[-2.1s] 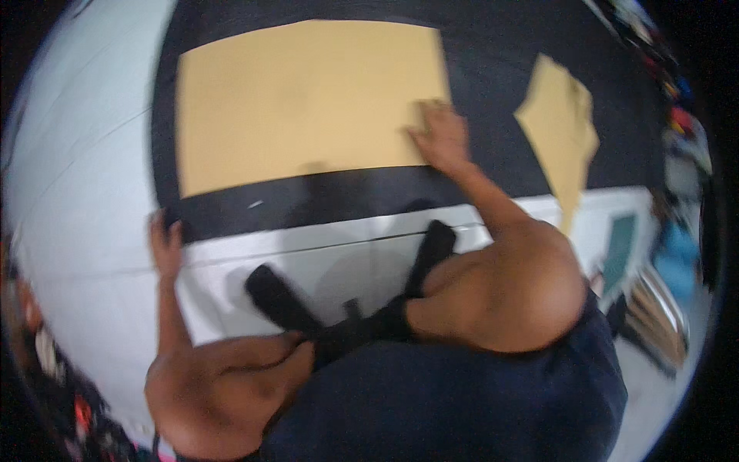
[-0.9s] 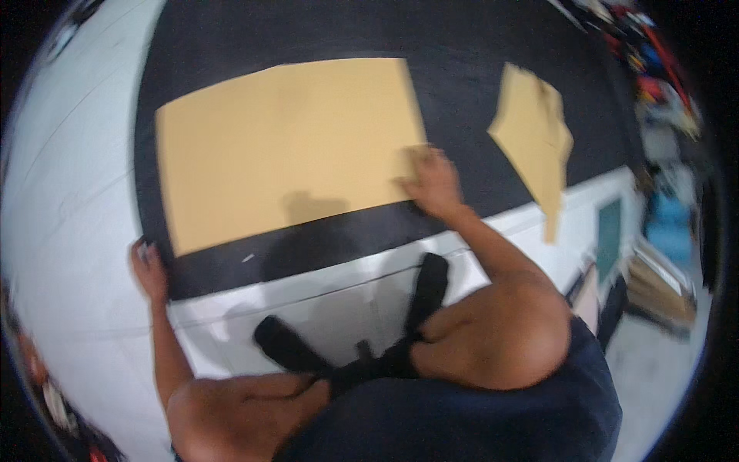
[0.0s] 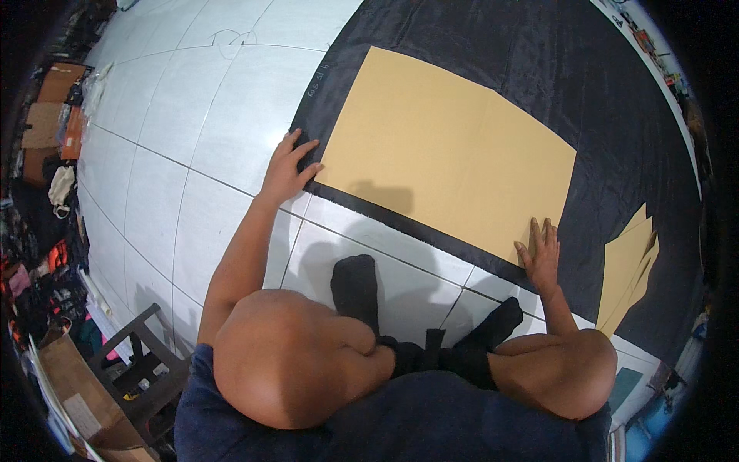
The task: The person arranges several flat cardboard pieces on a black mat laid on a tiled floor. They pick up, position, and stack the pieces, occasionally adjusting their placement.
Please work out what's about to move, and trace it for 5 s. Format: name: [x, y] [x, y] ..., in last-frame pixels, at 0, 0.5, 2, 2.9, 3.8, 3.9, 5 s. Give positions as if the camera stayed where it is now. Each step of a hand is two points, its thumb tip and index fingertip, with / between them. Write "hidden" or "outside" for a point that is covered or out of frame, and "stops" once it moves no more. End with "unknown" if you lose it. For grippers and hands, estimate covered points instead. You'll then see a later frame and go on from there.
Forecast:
large tan cardboard pattern sheet: [454, 158] [455, 160] [465, 168] stops
left hand: [317, 167]/[313, 142] [326, 168]/[329, 141] [306, 175]/[323, 141] stops
right hand: [522, 244]/[537, 218] [520, 248]/[537, 222] [535, 269]/[547, 248] [542, 268]/[554, 247] stops

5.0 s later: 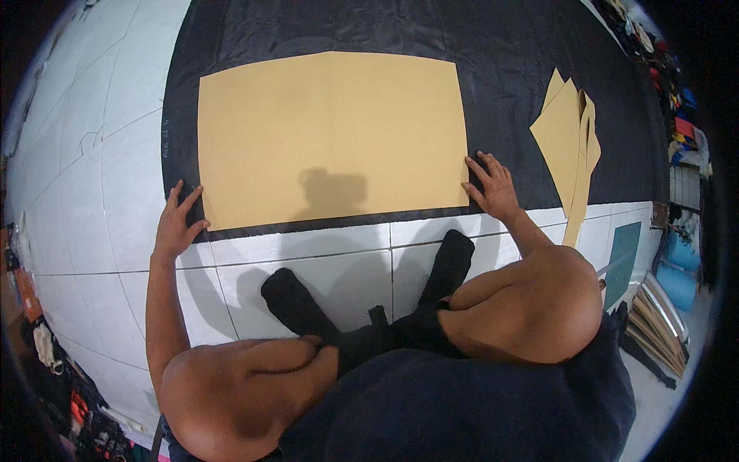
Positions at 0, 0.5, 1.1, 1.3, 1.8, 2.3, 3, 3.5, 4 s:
large tan cardboard pattern sheet: [335, 133] [333, 134] [331, 133] [331, 130] [331, 130] [327, 131] [305, 124] [316, 118] [309, 19]
left hand: [205, 226]/[199, 187] [204, 227]/[198, 187] [208, 227]/[200, 190] [208, 226]/[201, 189] [210, 223]/[202, 188] [211, 221]/[202, 188] [199, 98]/[199, 83] stops
right hand: [469, 185]/[471, 158] [371, 221]/[351, 199] [364, 215]/[345, 199] [365, 217]/[345, 200] [363, 222]/[345, 199] [360, 221]/[341, 195] [242, 184]/[231, 156] [243, 187]/[243, 154] [244, 52]/[249, 31]

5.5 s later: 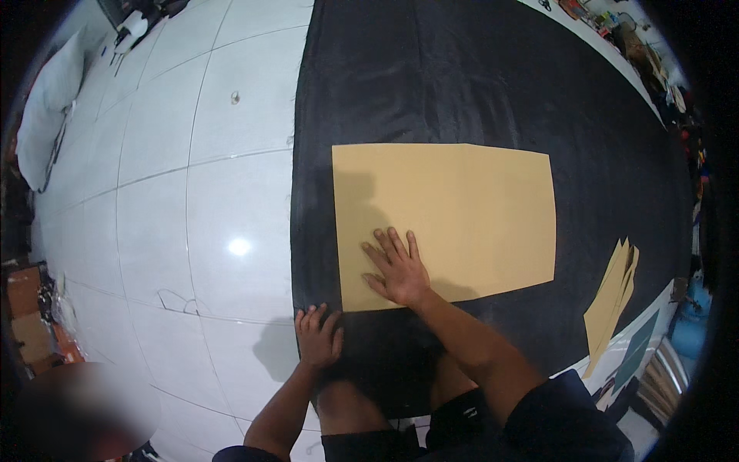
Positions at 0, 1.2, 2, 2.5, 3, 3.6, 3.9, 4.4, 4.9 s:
large tan cardboard pattern sheet: [455, 223] [452, 107] [442, 86] [441, 83] [448, 17] outside [433, 8] [471, 88] [471, 95]
left hand: [335, 324]/[333, 309] [327, 165]/[328, 151] [333, 173]/[328, 156] [336, 176]/[330, 161] [337, 180]/[331, 166] [339, 182]/[333, 169] [337, 181]/[330, 167] [331, 171]/[325, 157] [326, 164]/[320, 148]
right hand: [366, 278]/[365, 244] [371, 124]/[377, 98] [360, 120]/[363, 93] [364, 128]/[376, 101] [387, 35]/[405, 24] [362, 22]/[380, 9] [375, 32]/[395, 20] [462, 123]/[482, 101] [498, 163]/[480, 125]

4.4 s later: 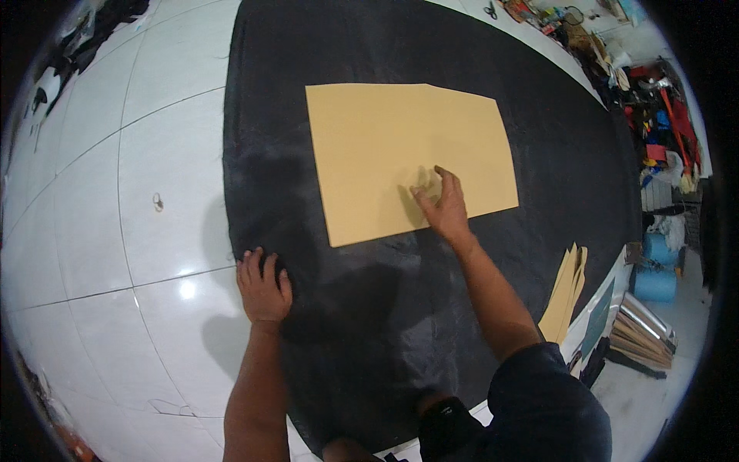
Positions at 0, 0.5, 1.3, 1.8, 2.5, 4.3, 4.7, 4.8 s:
large tan cardboard pattern sheet: [420, 155] [419, 157] [497, 260] [509, 347] [483, 367] [425, 412] outside outside
left hand: [281, 272]/[271, 257] [275, 266]/[264, 249] [316, 350]/[299, 333] outside outside [341, 444]/[337, 436] [332, 448]/[328, 440] [334, 445]/[331, 436]
right hand: [411, 200]/[432, 167] [448, 224]/[429, 190] [509, 310]/[514, 301] [497, 358]/[501, 354] [474, 376]/[471, 373] [476, 389]/[486, 375] outside outside

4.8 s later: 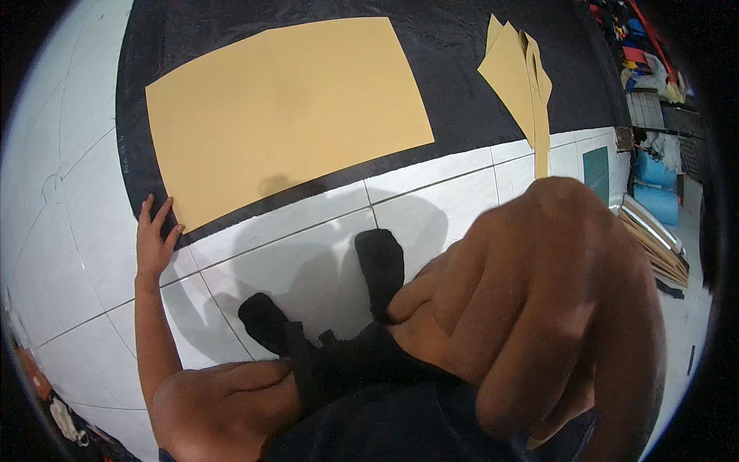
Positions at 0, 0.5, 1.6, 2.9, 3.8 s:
right hand: [507, 385]/[466, 341] [486, 367]/[451, 331] [420, 141]/[432, 123] [432, 136]/[442, 123] [430, 138]/[440, 127]

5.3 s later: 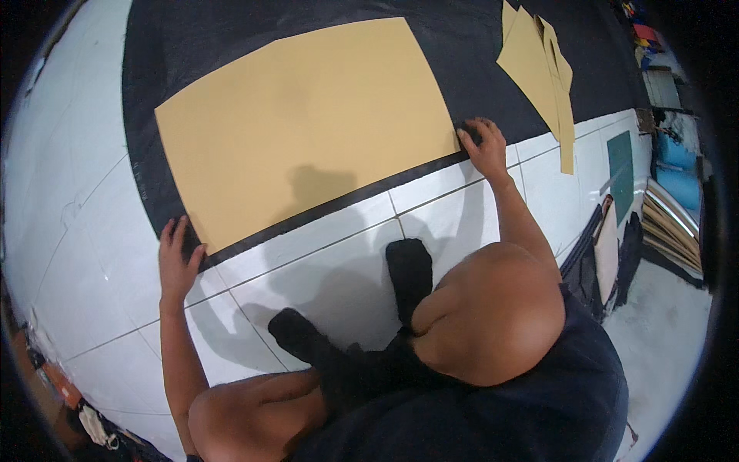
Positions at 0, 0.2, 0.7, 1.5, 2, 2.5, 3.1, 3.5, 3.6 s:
left hand: [196, 247]/[181, 220] [171, 260]/[156, 244] [245, 452]/[240, 442] outside unknown
right hand: [462, 132]/[469, 122] [475, 131]/[479, 122] [532, 319]/[528, 299] [610, 406]/[598, 399] [635, 341]/[627, 339] [637, 343]/[628, 346] [656, 279]/[653, 278] unknown

